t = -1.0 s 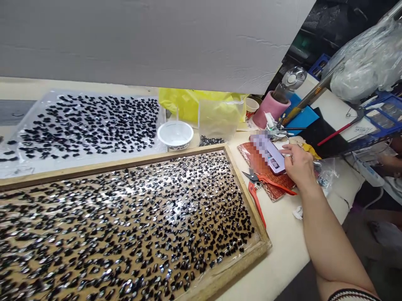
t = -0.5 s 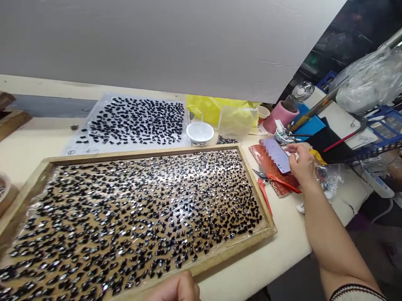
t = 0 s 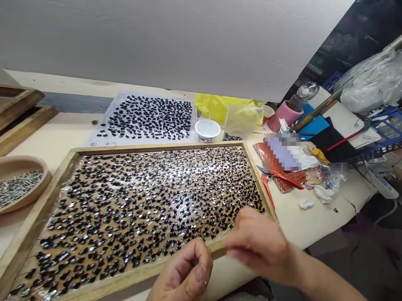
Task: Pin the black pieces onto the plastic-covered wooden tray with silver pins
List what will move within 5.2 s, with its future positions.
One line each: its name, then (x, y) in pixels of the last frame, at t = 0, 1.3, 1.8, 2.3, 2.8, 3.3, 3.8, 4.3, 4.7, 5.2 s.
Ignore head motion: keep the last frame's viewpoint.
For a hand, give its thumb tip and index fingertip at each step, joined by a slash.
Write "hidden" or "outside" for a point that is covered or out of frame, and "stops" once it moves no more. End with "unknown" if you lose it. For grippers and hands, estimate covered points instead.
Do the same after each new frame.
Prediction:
handful of silver pins: hidden hidden hidden (207, 284) (206, 279) (205, 288) (205, 290) (206, 290) (205, 293) (206, 289)
silver pin: hidden hidden outside (219, 287) hidden hidden hidden outside (225, 295) (226, 292)
left hand: (202, 258)/(201, 279) (212, 286)/outside (216, 290)/outside (219, 281)/(215, 299) (219, 276)/(215, 294) (221, 286)/outside (220, 285)/outside (222, 290)/outside (226, 293)/(219, 300) (224, 285)/(223, 294)
right hand: (238, 252)/(229, 242) (232, 294)/outside (247, 236)/(244, 238) (247, 221)/(245, 222) (241, 223)/(241, 228) (238, 224)/(240, 228) (238, 224)/(240, 229) (237, 226)/(238, 226) (231, 291)/(229, 292) (232, 274)/(235, 283)

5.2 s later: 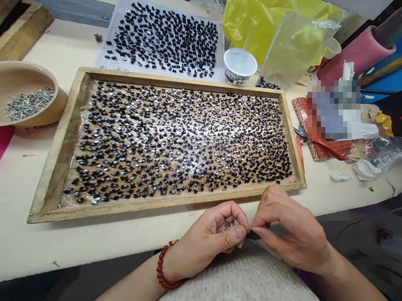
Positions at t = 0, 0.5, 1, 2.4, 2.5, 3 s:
handful of silver pins: (229, 223) (224, 228) (219, 233) stops
left hand: (250, 224)/(244, 230) (245, 219)/(245, 225) (250, 233)/(239, 242) stops
right hand: (257, 218)/(260, 225) (254, 180)/(254, 186) (253, 180)/(253, 185) (264, 177)/(263, 180) stops

